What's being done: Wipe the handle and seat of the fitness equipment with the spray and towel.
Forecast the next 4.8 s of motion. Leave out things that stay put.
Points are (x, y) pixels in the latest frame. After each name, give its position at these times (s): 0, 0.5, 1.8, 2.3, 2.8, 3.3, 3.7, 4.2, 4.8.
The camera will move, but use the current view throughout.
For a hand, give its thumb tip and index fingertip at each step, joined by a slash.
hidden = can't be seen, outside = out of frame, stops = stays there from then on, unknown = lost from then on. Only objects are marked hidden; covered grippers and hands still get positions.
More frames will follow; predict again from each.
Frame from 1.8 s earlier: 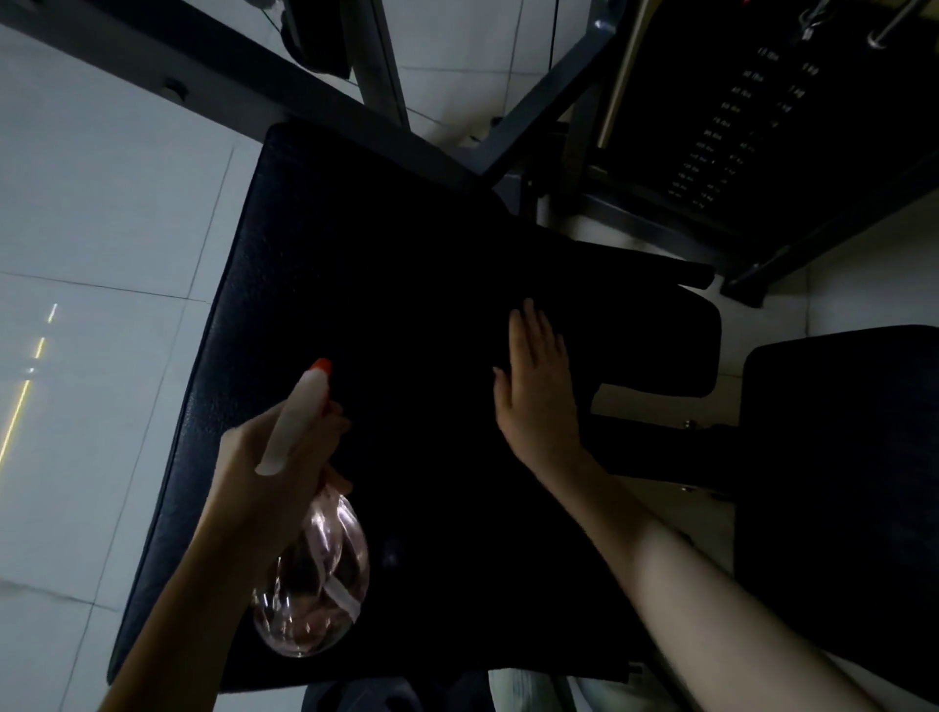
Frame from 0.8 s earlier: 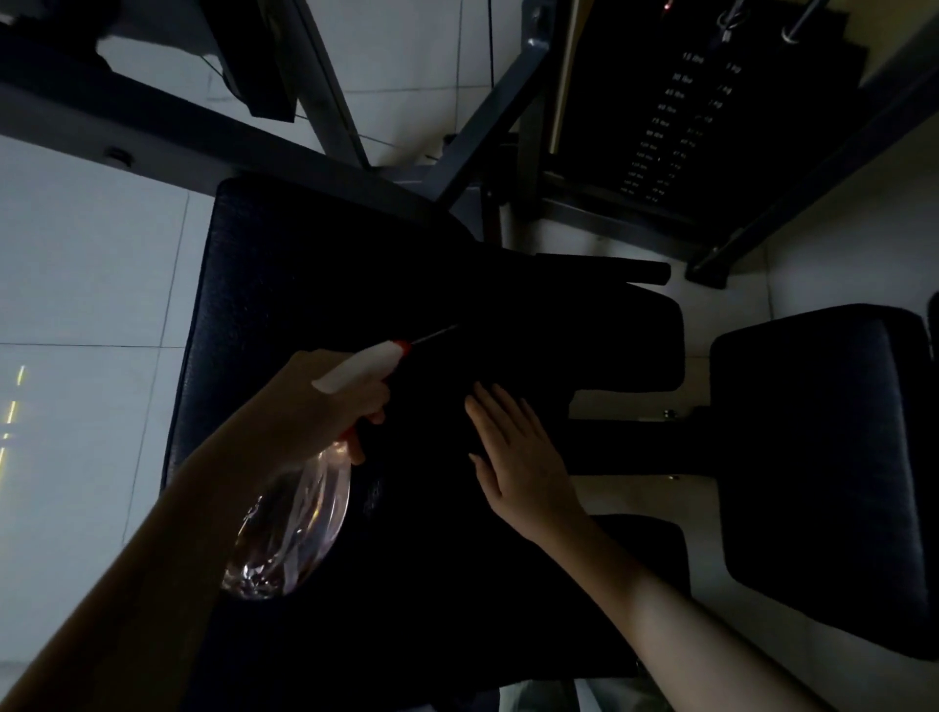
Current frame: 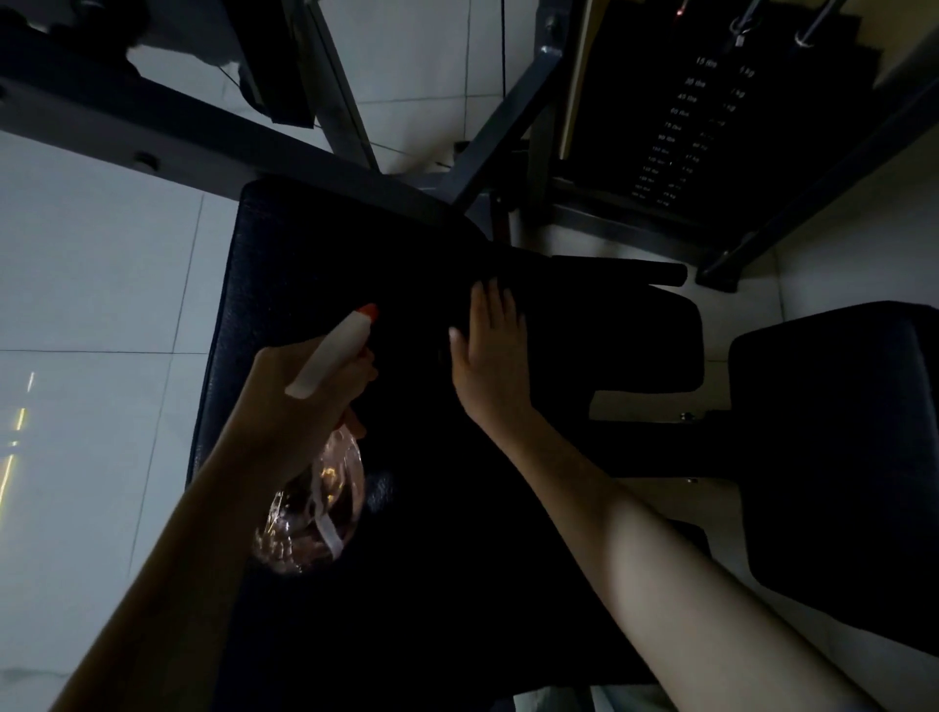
clear pink spray bottle with white head and red nozzle: (323, 473) (305, 475) (326, 471) (343, 472) (419, 446) (466, 437) (498, 426) (523, 429) (507, 399)
dark towel: (481, 326) (467, 270) (484, 342) (545, 350) (599, 350) (673, 343) (716, 350) (733, 359) (591, 350)
left hand: (368, 361)/(371, 375) (332, 351)/(346, 348) (353, 341)/(351, 365) (398, 354)/(399, 368) (500, 355)/(484, 363) (542, 365)/(527, 382) (586, 354)/(563, 373) (616, 371)/(586, 387) (567, 310)/(537, 331)
right hand: (453, 326)/(477, 279) (439, 277)/(452, 225) (467, 360)/(461, 310) (522, 356)/(511, 311) (577, 349)/(568, 318) (663, 331)/(662, 310) (734, 340)/(743, 327) (756, 345)/(759, 329) (562, 355)/(573, 307)

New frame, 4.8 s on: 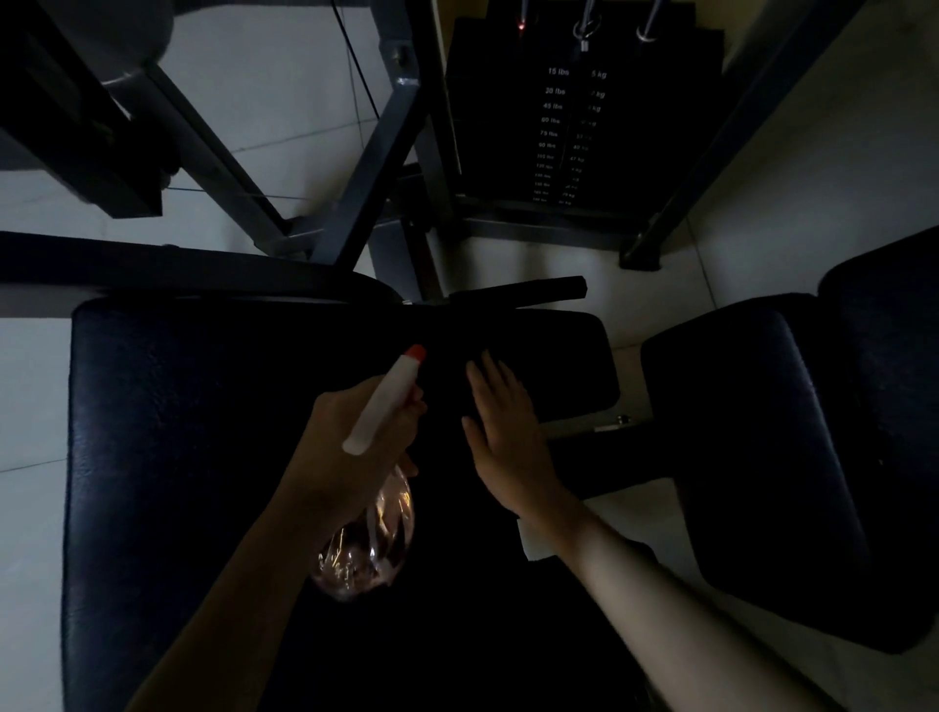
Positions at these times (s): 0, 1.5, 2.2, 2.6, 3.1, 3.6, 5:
clear pink spray bottle with white head and red nozzle: (379, 511) (381, 508) (384, 518) (398, 518) (418, 528) (449, 572) outside
dark towel: (493, 399) (523, 388) (593, 354) (599, 372) (589, 412) (765, 440) outside
left hand: (418, 407)/(412, 413) (415, 387)/(414, 393) (429, 398)/(418, 402) (437, 393)/(435, 410) (475, 406)/(470, 412) (502, 482)/(500, 432) (717, 602)/(752, 601)
right hand: (463, 413)/(467, 357) (498, 394)/(501, 349) (580, 360)/(589, 322) (588, 388)/(611, 349) (588, 427)/(589, 389) (751, 451)/(737, 397) outside

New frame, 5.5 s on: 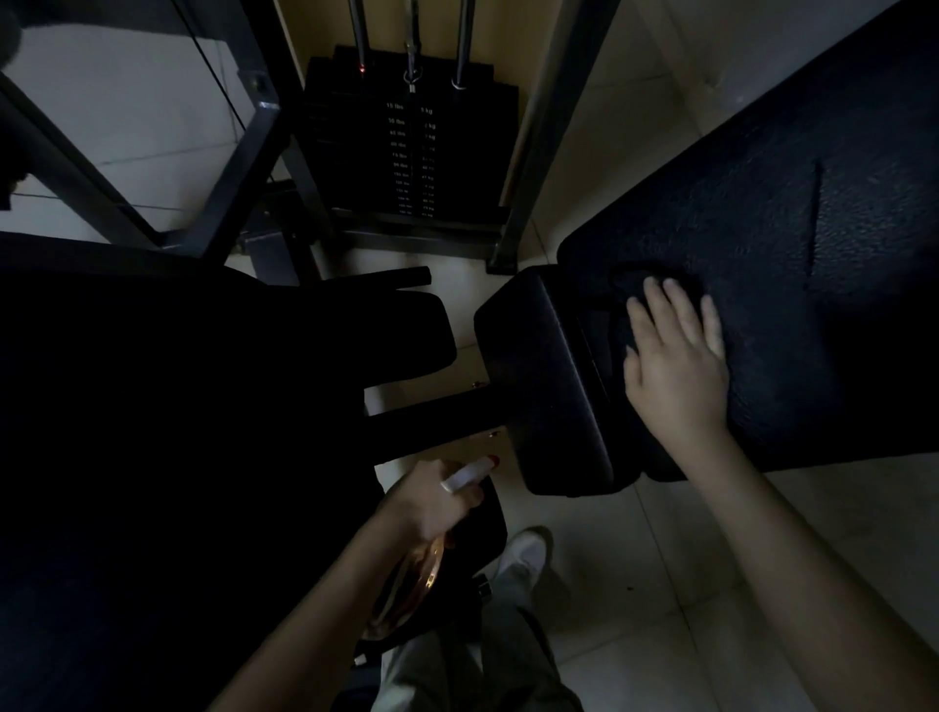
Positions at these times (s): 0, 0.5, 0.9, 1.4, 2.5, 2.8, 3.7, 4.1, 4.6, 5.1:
clear pink spray bottle with white head and red nozzle: (418, 565) (413, 539) (411, 538) (415, 545) (417, 541) (416, 540) (421, 537) (418, 535) (413, 518) (442, 504)
dark towel: (654, 311) (645, 321) (558, 384) (549, 463) (530, 472) (524, 450) (570, 416) (525, 444) (516, 433) (563, 411)
left hand: (484, 486)/(504, 471) (462, 448)/(469, 435) (460, 452)/(461, 444) (453, 456)/(456, 439) (462, 447)/(450, 434) (461, 445)/(449, 416) (456, 446)/(448, 431) (448, 440)/(446, 411) (450, 426)/(442, 410) (476, 415)/(469, 410)
right hand: (641, 340)/(644, 296) (629, 352)/(626, 309) (552, 411)/(540, 372) (553, 479)/(526, 436) (528, 493)/(509, 451) (520, 462)/(509, 420) (557, 417)/(545, 375) (521, 459)/(504, 421) (509, 440)/(494, 406) (533, 418)/(518, 377)

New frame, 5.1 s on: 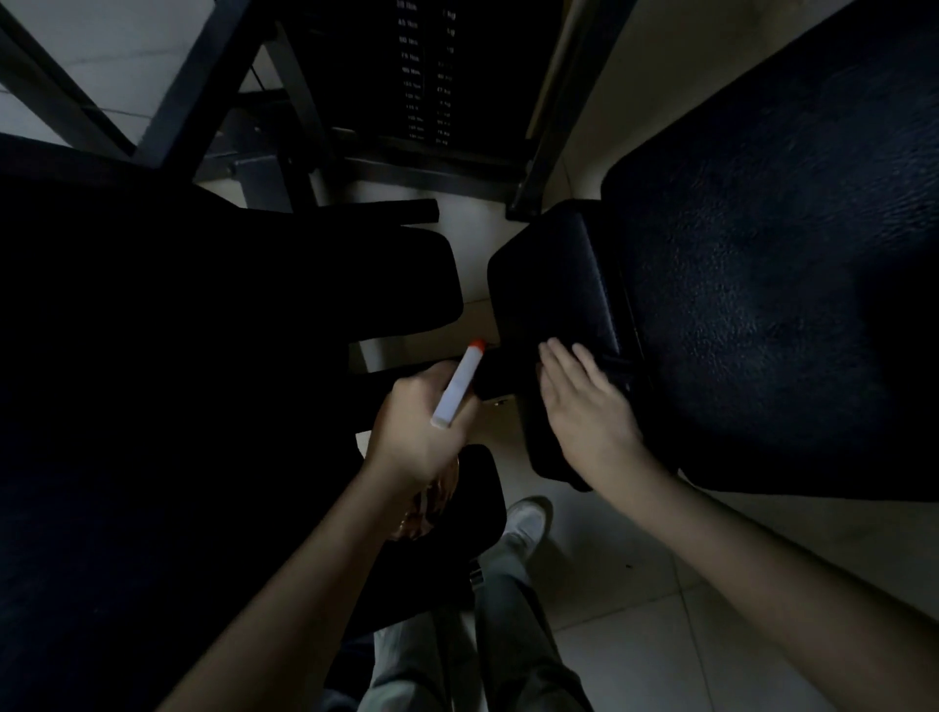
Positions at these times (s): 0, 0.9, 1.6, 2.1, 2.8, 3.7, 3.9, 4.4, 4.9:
clear pink spray bottle with white head and red nozzle: (430, 495) (427, 493) (413, 483) (420, 472) (428, 492) (420, 503) (428, 520) (463, 632) outside
dark towel: (587, 389) (523, 270) (512, 340) (556, 296) (592, 273) (547, 451) (621, 447) outside outside
left hand: (479, 388)/(472, 380) (468, 394)/(467, 374) (449, 382)/(451, 332) (452, 373)/(451, 332) (458, 390)/(457, 362) (458, 409)/(447, 379) (477, 434)/(461, 386) (548, 549)/(538, 457) (852, 648)/(874, 636)
right hand: (550, 395)/(535, 342) (522, 284)/(498, 235) (512, 355)/(495, 319) (539, 301)/(516, 258) (564, 292)/(561, 239) (548, 500)/(540, 468) (593, 488)/(581, 444) (890, 473)/(838, 394) outside

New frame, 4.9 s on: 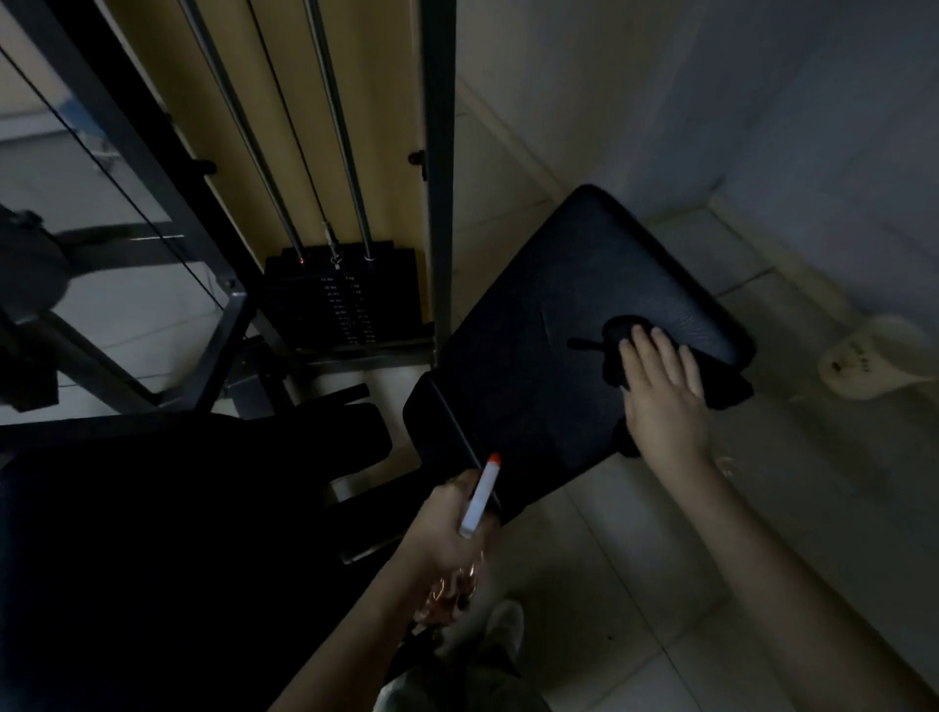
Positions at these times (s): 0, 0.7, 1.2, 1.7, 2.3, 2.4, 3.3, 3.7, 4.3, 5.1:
clear pink spray bottle with white head and red nozzle: (455, 575) (538, 435) (518, 405) (514, 457) (504, 472) (493, 474) (454, 456) (451, 444) (444, 408) (417, 399)
dark towel: (663, 370) (689, 321) (688, 314) (697, 320) (705, 340) (695, 318) (635, 402) (618, 365) (577, 325) (576, 264)
left hand: (494, 515)/(492, 505) (567, 349)/(575, 334) (571, 320)/(574, 299) (583, 384)/(596, 375) (569, 396)/(577, 396) (559, 396)/(568, 395) (507, 384)/(516, 382) (504, 372)/(515, 359) (487, 337)/(498, 334) (454, 327)/(452, 330)
right hand: (636, 384)/(635, 342) (684, 305)/(691, 266) (694, 281)/(687, 276) (705, 284)/(691, 279) (711, 333)/(732, 291) (696, 316)/(725, 275) (618, 409)/(613, 359) (602, 389)/(601, 332) (559, 362)/(559, 303) (552, 285)/(549, 232)

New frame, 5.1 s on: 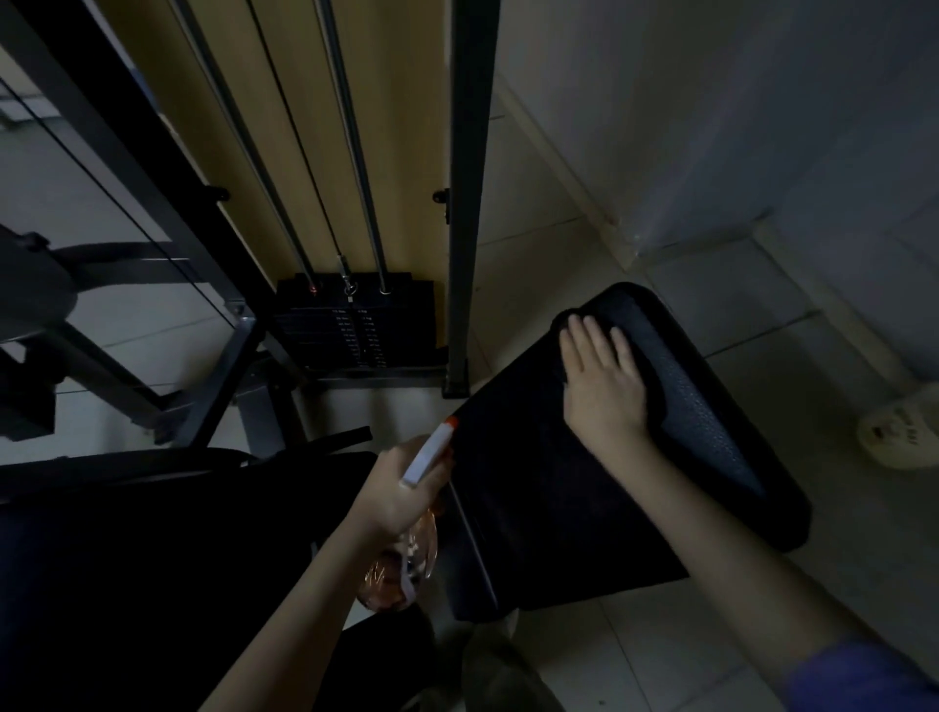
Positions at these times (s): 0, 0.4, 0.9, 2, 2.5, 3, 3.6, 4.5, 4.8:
clear pink spray bottle with white head and red nozzle: (406, 543) (401, 560) (406, 621) (378, 657) (374, 654) (378, 635) (387, 604) (363, 603) (366, 610)
dark towel: (605, 367) (586, 395) (622, 427) (631, 546) (592, 533) (559, 518) (555, 468) (463, 480) (465, 430)
left hand: (456, 458)/(455, 451) (454, 474)/(469, 467) (485, 546)/(515, 539) (455, 586)/(472, 582) (445, 585)/(463, 562) (440, 561)/(442, 570) (443, 537)/(446, 531) (412, 525)/(408, 531) (414, 536)/(414, 538)
right hand: (575, 386)/(578, 326) (562, 424)/(556, 368) (589, 446)/(585, 388) (603, 552)/(602, 489) (576, 544)/(576, 480) (555, 544)/(540, 486) (547, 484)/(532, 431) (463, 505)/(444, 471) (476, 448)/(445, 411)

